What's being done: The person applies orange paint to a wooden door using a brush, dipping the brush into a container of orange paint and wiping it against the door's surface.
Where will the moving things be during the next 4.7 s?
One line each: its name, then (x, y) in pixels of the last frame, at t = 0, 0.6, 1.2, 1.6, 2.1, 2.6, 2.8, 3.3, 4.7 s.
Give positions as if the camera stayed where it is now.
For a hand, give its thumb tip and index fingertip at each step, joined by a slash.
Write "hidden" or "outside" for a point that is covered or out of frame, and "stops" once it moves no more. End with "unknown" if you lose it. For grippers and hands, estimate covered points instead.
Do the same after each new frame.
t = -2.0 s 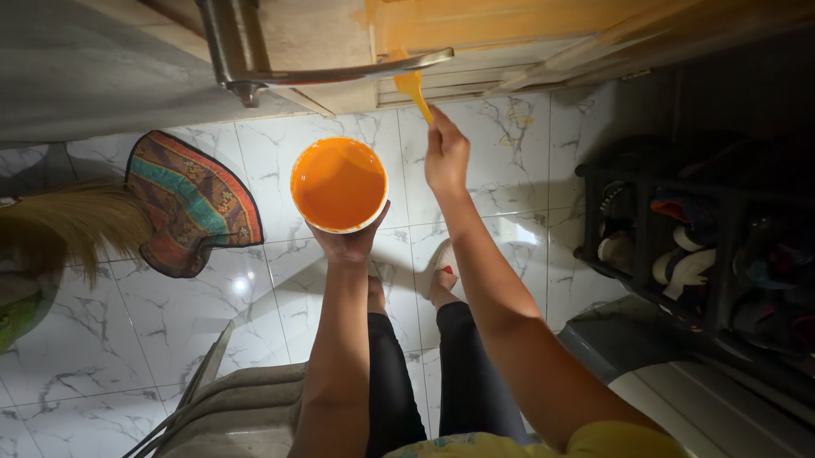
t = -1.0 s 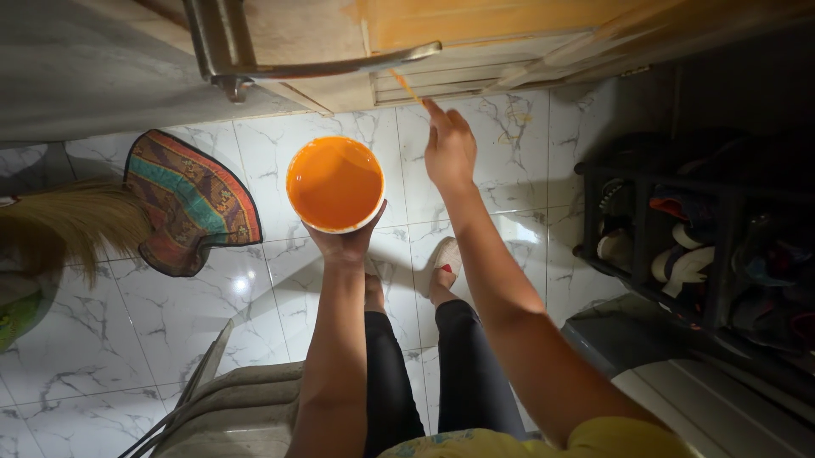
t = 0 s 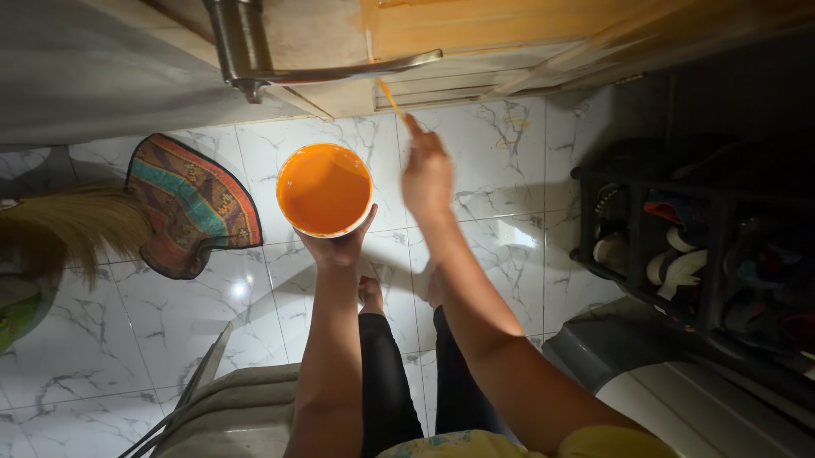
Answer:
tub of orange paint: (325, 191) (335, 190) (355, 194) (348, 198) (368, 194) (383, 196) (388, 197) (395, 195) (298, 232)
yellow paintbrush: (391, 99) (471, 61) (644, 47) (421, 45) (665, 30) (693, 28) (620, 56) (607, 51) (428, 113)
left hand: (289, 204)/(319, 178) (299, 201)/(331, 173) (320, 205)/(352, 177) (311, 212)/(339, 183) (333, 204)/(363, 177) (350, 201)/(380, 175) (358, 202)/(386, 177) (361, 202)/(394, 175) (250, 250)/(288, 212)
right hand: (416, 146)/(410, 110) (500, 113)/(498, 78) (632, 109)/(650, 74) (431, 134)/(434, 74) (659, 80)/(669, 48) (645, 101)/(695, 58) (601, 125)/(628, 83) (592, 123)/(616, 81) (456, 165)/(451, 131)

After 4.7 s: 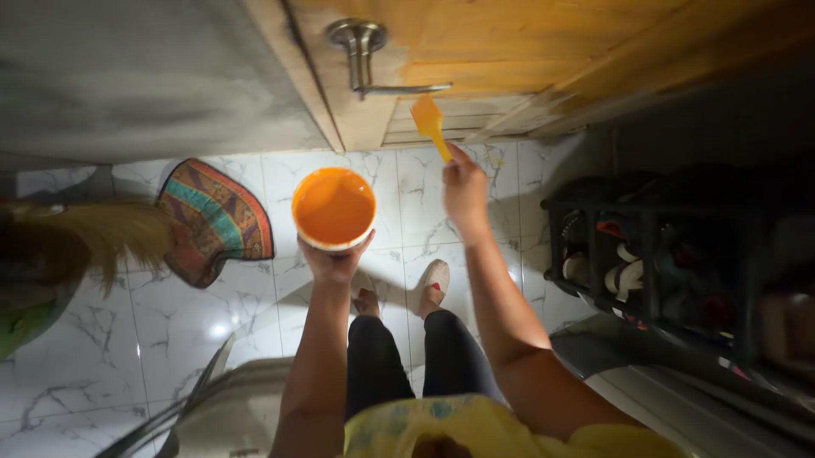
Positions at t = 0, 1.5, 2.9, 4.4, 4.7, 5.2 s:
tub of orange paint: (334, 211) (369, 288) (314, 237) (361, 226) (362, 221) (337, 222)
yellow paintbrush: (433, 127) outside outside outside hidden hidden
left hand: (300, 220)/(326, 197) (308, 290)/(372, 262) (232, 242)/(321, 206) (286, 239)/(364, 189) (286, 243)/(357, 191) (259, 245)/(339, 189)
right hand: (451, 162)/(448, 140) (552, 20)/outside outside outside unknown

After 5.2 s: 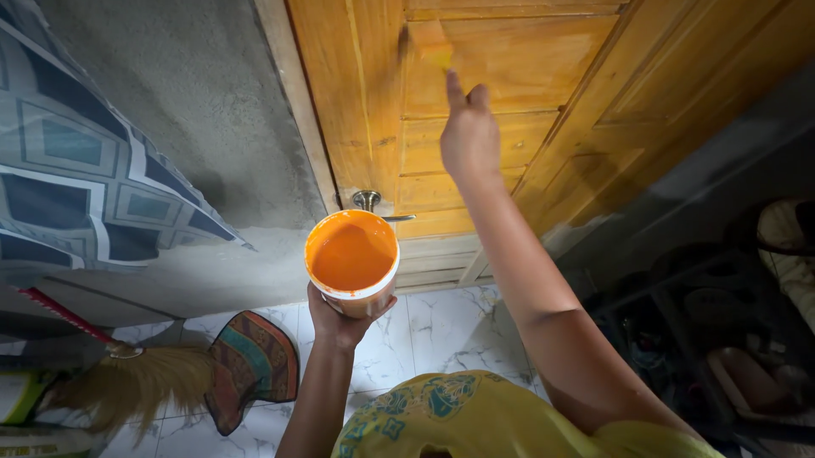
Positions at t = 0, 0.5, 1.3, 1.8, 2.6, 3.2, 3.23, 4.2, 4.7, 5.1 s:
tub of orange paint: (352, 261) (352, 262) (353, 266) (351, 269) (349, 271) (346, 271) (345, 272) (359, 264) (398, 248) (429, 245)
yellow paintbrush: (441, 56) (442, 62) (479, 51) (578, 43) (460, 47) (493, 22) (480, 20) (640, 18) (481, 52) (645, 42)
left hand: (316, 268)/(353, 247) (316, 266)/(355, 245) (316, 272)/(355, 248) (314, 277)/(355, 254) (313, 276)/(352, 254) (312, 278)/(350, 257) (312, 278)/(350, 256) (325, 267)/(363, 246) (369, 251)/(404, 235) (399, 248)/(432, 234)
right hand: (463, 122)/(456, 76) (461, 91)/(455, 67) (505, 72)/(497, 50) (603, 65)/(594, 49) (491, 59)/(474, 45) (488, 53)/(492, 29) (476, 57)/(480, 32) (648, 52)/(652, 22) (516, 100)/(501, 62) (646, 97)/(658, 54)

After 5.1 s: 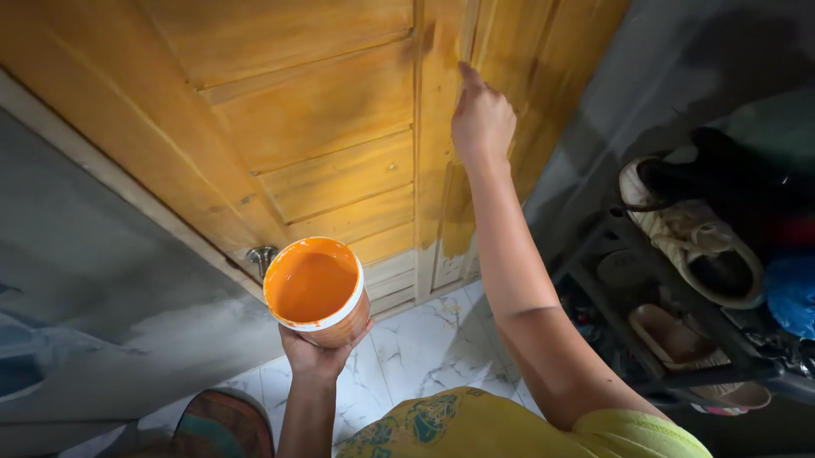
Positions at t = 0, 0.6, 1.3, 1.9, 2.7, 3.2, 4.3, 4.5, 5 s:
tub of orange paint: (316, 290) (339, 273) (345, 265) (342, 264) (352, 261) (350, 275) (244, 362) (237, 360) (220, 362)
yellow paintbrush: (452, 53) (466, 128) (498, 58) (490, 32) (470, 74) (459, 150) (233, 342) (195, 338) hidden
left hand: (281, 303)/(320, 276) (311, 287)/(347, 268) (317, 275)/(352, 256) (315, 278)/(349, 258) (325, 271)/(359, 253) (319, 286)/(353, 264) (203, 365)/(247, 340) (198, 363)/(247, 344) (181, 367)/(225, 347)
right hand: (473, 101)/(468, 62) (487, 139)/(482, 125) (507, 92)/(510, 67) (512, 89)/(506, 47) (492, 125)/(480, 86) (480, 171)/(472, 167) (284, 329)/(276, 336) (277, 354)/(276, 351) (286, 279)/(316, 262)

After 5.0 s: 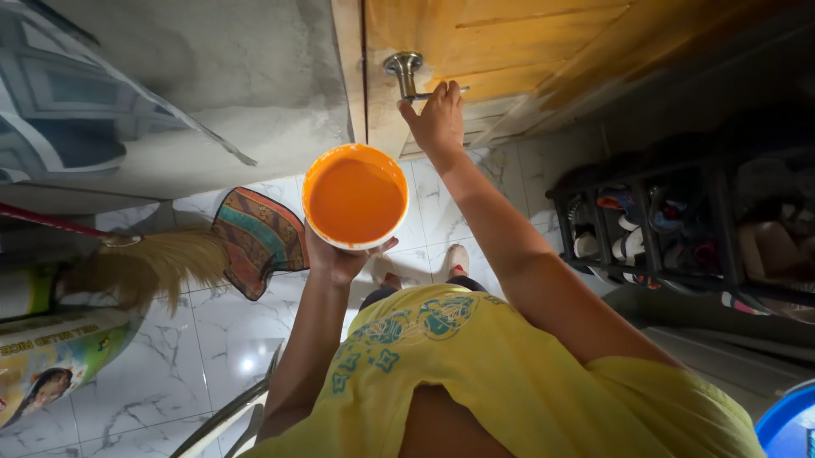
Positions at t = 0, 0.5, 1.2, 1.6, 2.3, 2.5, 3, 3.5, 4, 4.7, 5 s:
tub of orange paint: (355, 197) (336, 204) (347, 229) (393, 297) (506, 361) (534, 373) (570, 342) (567, 316) (569, 319) (565, 301) (564, 286)
yellow paintbrush: hidden hidden hidden hidden hidden hidden hidden hidden (571, 262) (608, 270) (636, 311)
wooden door with lever handle: (548, 45) (535, 37) (494, 121) (523, 175) (640, 245) (678, 275) (673, 295) (665, 283) (726, 277) stops
left hand: (315, 195)/(357, 181) (293, 202)/(337, 187) (338, 233)/(378, 234) (361, 299)/(412, 286) (471, 349)/(519, 346) (503, 356)/(546, 359) (546, 317)/(576, 333) (547, 285)/(571, 307) (555, 276)/(569, 302) (560, 255)/(569, 289) (559, 244)/(567, 276)
right hand: (401, 105)/(439, 91) (403, 96)/(424, 100) (426, 184)/(454, 170) (472, 251)/(498, 220) (545, 331)/(568, 312) (573, 350)/(589, 334) (643, 384)/(678, 368) (639, 392)/(684, 388) (566, 325)/(560, 300) (582, 293)/(573, 277) (611, 318)/(596, 310)

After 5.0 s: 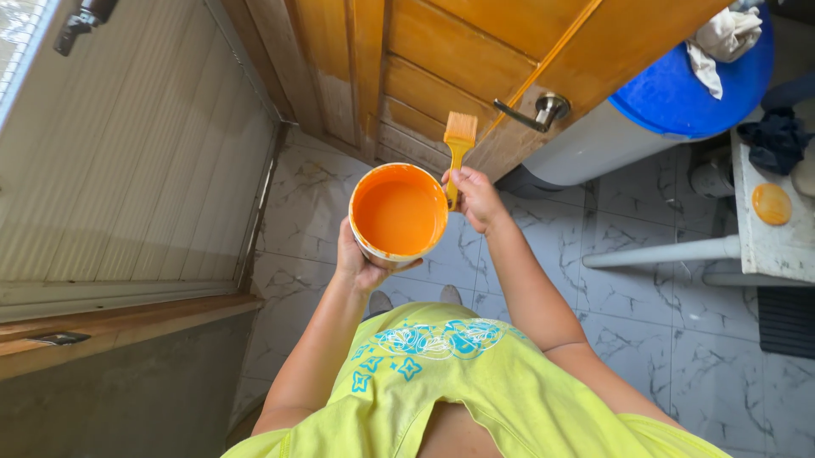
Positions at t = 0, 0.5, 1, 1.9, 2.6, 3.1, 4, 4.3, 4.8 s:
tub of orange paint: (399, 214) (396, 204) (394, 205) (377, 186) (339, 120) (311, 89) (300, 76) (289, 97) (282, 102)
yellow paintbrush: (457, 149) (423, 181) (405, 206) (404, 163) (347, 81) (318, 42) outside (292, 32) (293, 30)
left hand: (354, 207)/(394, 204) (347, 202)/(382, 200) (344, 203)/(380, 199) (325, 189)/(365, 190) (290, 127)/(327, 123) (263, 95)/(296, 91) (263, 83)/(292, 82) (255, 99)/(282, 99) (250, 104)/(276, 104)
right hand: (455, 172)/(445, 180) (460, 198)/(451, 180) (426, 218)/(419, 206) (441, 165)/(434, 168) (368, 83)/(368, 69) (346, 29)/(343, 31) (286, 31)/(274, 14) (297, 59)/(286, 46) (296, 54)/(287, 44)

